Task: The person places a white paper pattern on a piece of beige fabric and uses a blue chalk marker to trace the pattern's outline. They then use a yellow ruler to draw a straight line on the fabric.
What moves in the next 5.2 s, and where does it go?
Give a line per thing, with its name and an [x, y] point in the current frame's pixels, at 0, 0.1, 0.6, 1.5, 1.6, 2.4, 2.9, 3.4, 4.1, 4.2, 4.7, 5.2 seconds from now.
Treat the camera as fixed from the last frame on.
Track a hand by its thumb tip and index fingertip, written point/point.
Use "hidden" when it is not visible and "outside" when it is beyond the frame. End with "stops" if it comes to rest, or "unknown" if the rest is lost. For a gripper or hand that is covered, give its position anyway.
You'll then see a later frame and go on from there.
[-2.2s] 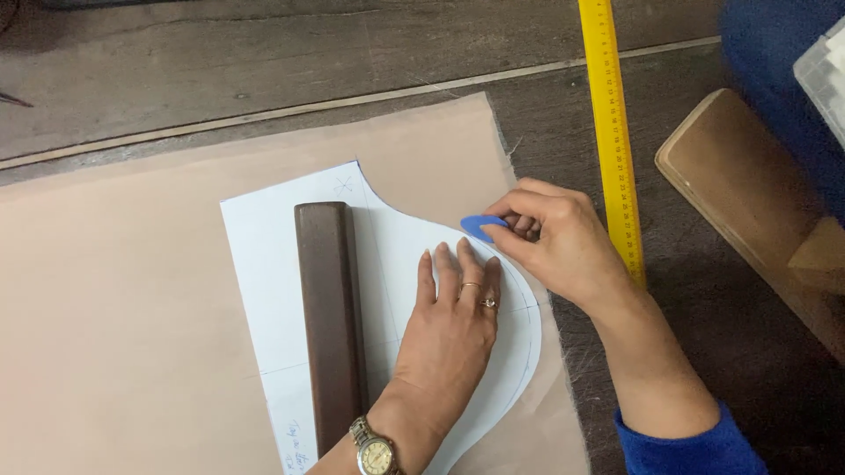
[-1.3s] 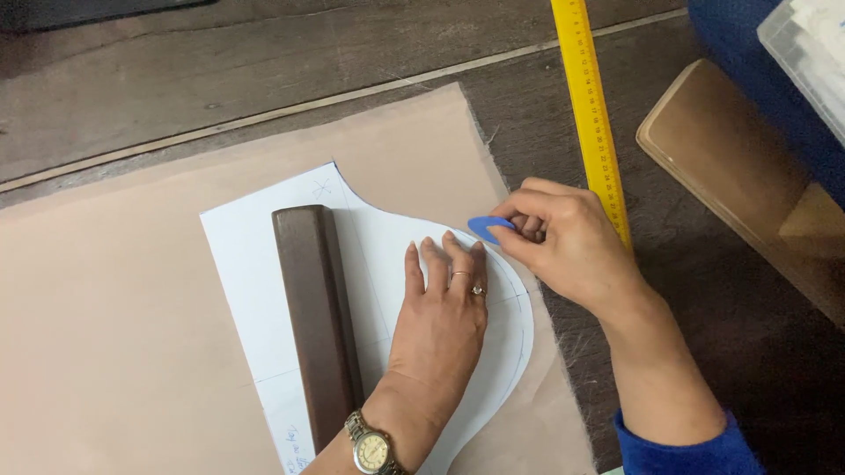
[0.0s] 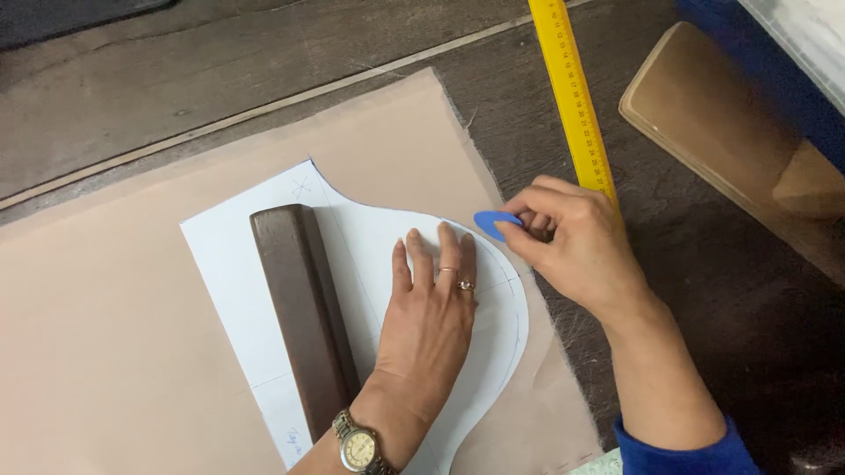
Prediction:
blue tailor's chalk: [495, 223] [491, 222] [483, 224] [502, 234] [501, 234] [497, 234] [544, 243] [536, 244] [516, 249] [516, 251] [515, 255] [532, 262]
left hand: [467, 296]/[464, 242] [471, 301]/[462, 249] [483, 311]/[484, 250] [482, 317]/[490, 257] [481, 317]/[492, 258] [484, 318]/[492, 259] [483, 315]/[497, 258] [491, 317]/[501, 267] [492, 327]/[508, 277] [492, 326]/[509, 278] [490, 336]/[503, 285] [493, 338]/[503, 285]
right hand: [497, 224]/[500, 225] [495, 224]/[499, 223] [485, 224]/[485, 223] [500, 235]/[508, 234] [499, 236]/[507, 234] [496, 236]/[505, 237] [551, 248]/[557, 246] [537, 245]/[545, 247] [520, 252]/[525, 249] [519, 252]/[524, 249] [524, 257]/[521, 251] [543, 266]/[541, 256]

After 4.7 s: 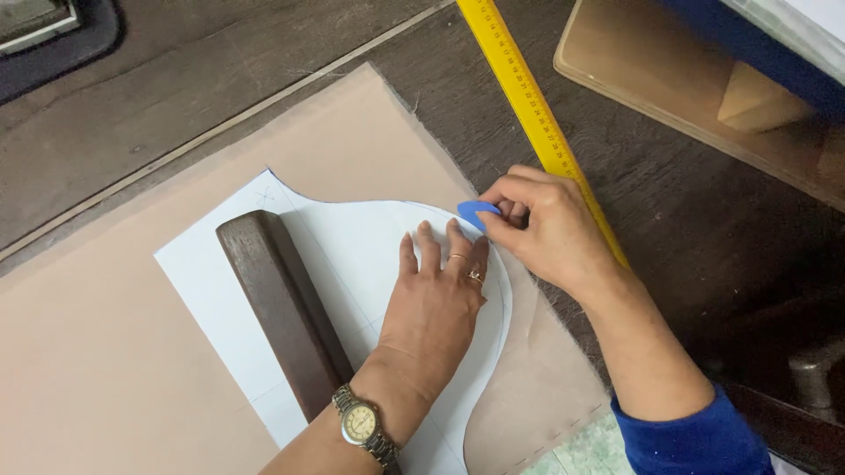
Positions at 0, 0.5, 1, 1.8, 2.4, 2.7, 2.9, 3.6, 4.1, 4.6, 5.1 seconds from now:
blue tailor's chalk: [477, 214] [494, 218] [485, 217] [496, 224] [515, 238] [511, 238] [510, 238] [523, 246] [515, 244] [522, 255] [520, 252]
left hand: [473, 301]/[477, 250] [476, 301]/[477, 250] [479, 301]/[479, 253] [477, 305]/[480, 254] [479, 306]/[483, 255] [480, 308]/[487, 262] [480, 309]/[487, 263] [479, 311]/[488, 265] stops
right hand: [486, 214]/[481, 208] [506, 219]/[502, 210] [495, 219]/[490, 208] [507, 226]/[502, 216] [525, 242]/[524, 234] [520, 244]/[519, 233] [521, 242]/[517, 231] [534, 252]/[535, 242] [526, 252]/[526, 241] [531, 262]/[533, 252] [531, 261]/[532, 253]

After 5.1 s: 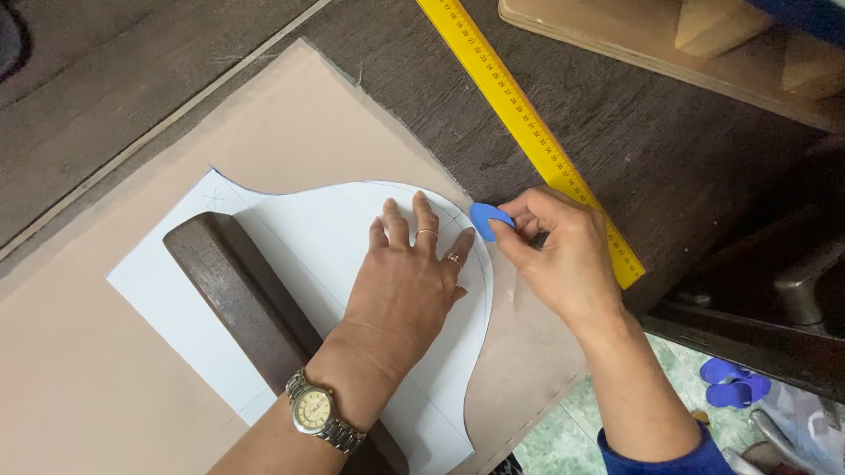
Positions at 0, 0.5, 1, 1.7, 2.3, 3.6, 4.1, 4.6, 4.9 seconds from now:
blue tailor's chalk: [488, 219] [493, 227] [511, 234] [498, 235] [511, 250] [517, 267] [513, 265] [528, 284] [525, 283]
left hand: [458, 291]/[464, 242] [458, 289]/[465, 240] [454, 298]/[469, 257] [449, 300]/[477, 260] [452, 301]/[480, 262] [452, 306]/[483, 269] [451, 303]/[483, 268] [449, 302]/[482, 269] [458, 327]/[483, 298]
right hand: [500, 227]/[501, 218] [502, 236]/[503, 226] [521, 243]/[524, 232] [499, 242]/[509, 237] [517, 258]/[520, 232] [517, 276]/[526, 260] [516, 276]/[521, 260] [529, 297]/[539, 280] [527, 294]/[539, 277]

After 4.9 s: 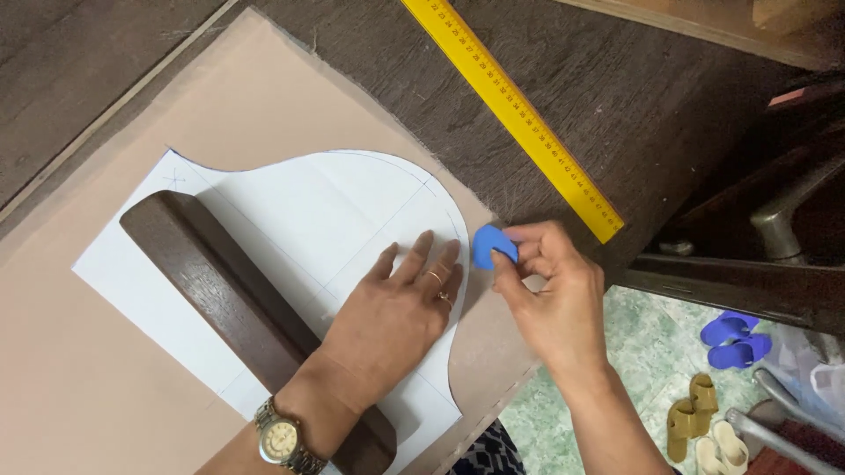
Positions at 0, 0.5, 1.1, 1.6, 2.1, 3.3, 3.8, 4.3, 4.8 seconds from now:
blue tailor's chalk: [492, 247] [486, 247] [491, 266] [488, 266] [486, 282] [493, 289] [483, 291] stops
left hand: [431, 298]/[454, 267] [434, 302]/[460, 263] [432, 305]/[458, 268] [435, 304]/[458, 269] [438, 303]/[459, 270] [440, 315]/[441, 287] [442, 299]/[446, 278] [443, 298]/[447, 270] [442, 298]/[446, 264]
right hand: [495, 257]/[505, 239] [491, 258]/[498, 240] [491, 278]/[502, 264] [489, 276]/[499, 263] [487, 296]/[495, 281] [496, 301]/[506, 282] [486, 303]/[499, 286] stops

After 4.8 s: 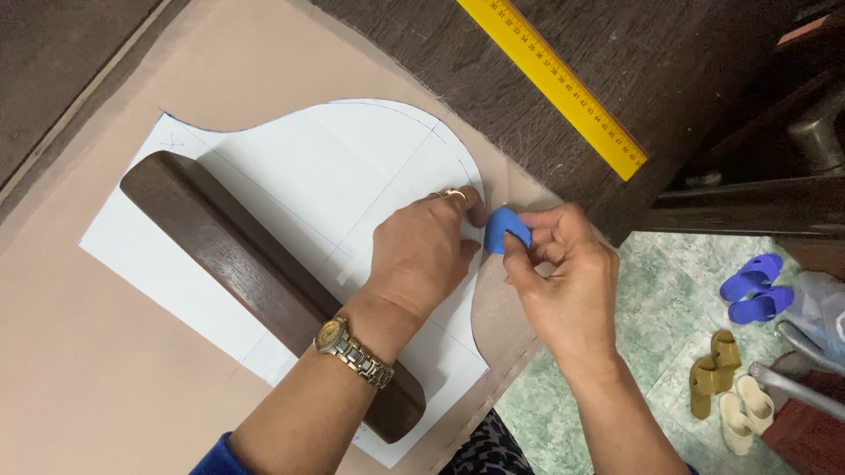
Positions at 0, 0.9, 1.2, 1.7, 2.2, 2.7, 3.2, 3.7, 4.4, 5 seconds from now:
blue tailor's chalk: [506, 230] [505, 255] [503, 257] [498, 285] [500, 276] [497, 281] [506, 308] [493, 302] [495, 327] [488, 321]
left hand: [466, 244]/[467, 210] [464, 261]/[467, 222] [464, 262]/[467, 221] [458, 266]/[468, 227] [462, 279]/[472, 231] [466, 281]/[473, 229] [452, 304]/[459, 273] [453, 316]/[458, 294] [454, 317]/[458, 292] [463, 320]/[459, 296]
right hand: [514, 242]/[524, 223] [510, 271]/[519, 254] [509, 272]/[518, 255] [501, 296]/[511, 283] [501, 287]/[513, 276] [501, 294]/[513, 282] [505, 320]/[519, 308] [492, 311]/[506, 299] [498, 340]/[506, 326] [491, 332]/[500, 321]

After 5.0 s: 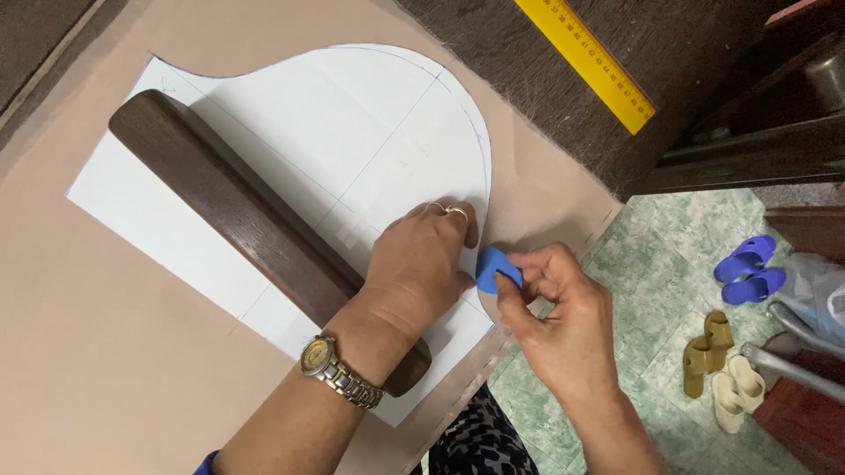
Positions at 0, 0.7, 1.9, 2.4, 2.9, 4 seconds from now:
blue tailor's chalk: [496, 270] [500, 286] [500, 301] [503, 314] [503, 314] [527, 338]
left hand: [469, 276]/[465, 252] [470, 294]/[464, 248] [474, 315]/[467, 214] [475, 314]/[468, 212] [484, 326]/[469, 220] [452, 297]/[468, 288]
right hand: [500, 282]/[509, 270] [502, 298]/[507, 287] [507, 311]/[502, 301] [510, 325]/[507, 316] [507, 324]/[503, 314] [532, 347]/[542, 325]

